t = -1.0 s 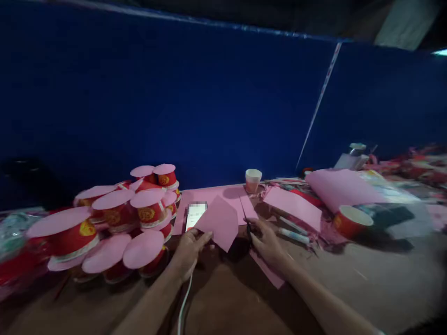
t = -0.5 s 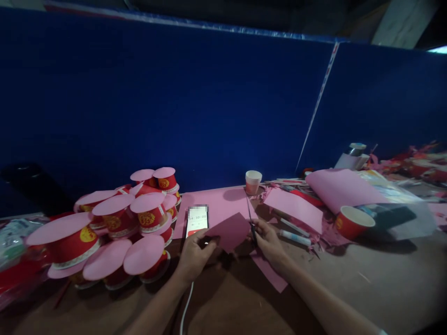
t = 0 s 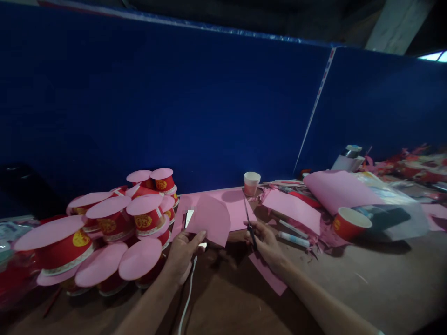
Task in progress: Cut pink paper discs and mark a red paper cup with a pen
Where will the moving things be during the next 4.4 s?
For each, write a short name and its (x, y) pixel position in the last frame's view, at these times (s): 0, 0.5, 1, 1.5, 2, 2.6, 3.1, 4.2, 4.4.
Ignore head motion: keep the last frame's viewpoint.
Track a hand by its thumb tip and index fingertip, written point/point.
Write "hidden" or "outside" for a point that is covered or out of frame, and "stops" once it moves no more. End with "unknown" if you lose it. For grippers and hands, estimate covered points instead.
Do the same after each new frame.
pink paper piece: (210, 221) (216, 225) (220, 229) stops
black-handled scissors: (250, 228) (245, 235) stops
left hand: (206, 231)/(206, 231) (212, 234)/(209, 237) (215, 236)/(210, 241) (215, 236)/(212, 238) stops
right hand: (246, 233)/(245, 223) (242, 245)/(238, 233) (242, 244)/(236, 239) (242, 245)/(236, 238) (241, 247)/(236, 241) stops

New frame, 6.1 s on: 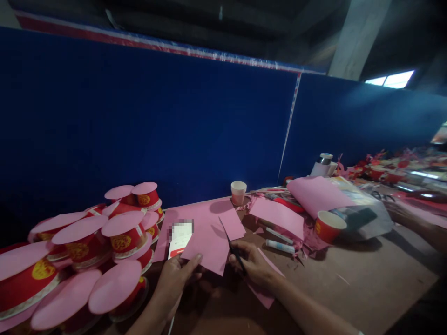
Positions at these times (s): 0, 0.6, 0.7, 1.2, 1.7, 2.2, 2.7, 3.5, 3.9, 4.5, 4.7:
left hand: (204, 254)/(202, 255) (203, 253)/(199, 259) (204, 253)/(199, 259) (202, 252)/(197, 260) (201, 251)/(197, 261) (203, 253)/(200, 261) (203, 252)/(198, 262) (202, 251)/(196, 262) (204, 253)/(200, 261) (202, 254)/(199, 264) (202, 253)/(198, 264)

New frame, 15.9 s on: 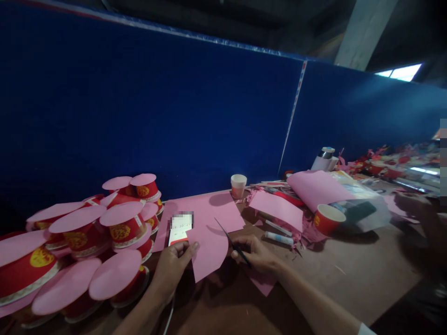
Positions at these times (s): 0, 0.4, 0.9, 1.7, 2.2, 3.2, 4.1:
pink paper piece: (207, 249) (208, 250) (208, 249) (224, 243) (218, 241) (207, 245) (192, 234)
black-handled scissors: (231, 242) (231, 242) (237, 233) (245, 227) (240, 232) (227, 243) (222, 272)
left hand: (199, 244)/(193, 256) (198, 245)/(195, 255) (199, 245)/(197, 252) (220, 268)/(222, 257) (211, 255)/(213, 255) (200, 257)/(201, 249) (195, 246)/(189, 245)
right hand: (232, 254)/(226, 255) (232, 253)/(227, 255) (233, 241)/(229, 235) (237, 239)/(237, 225) (233, 248)/(229, 229) (234, 252)/(228, 244) (235, 278)/(225, 258)

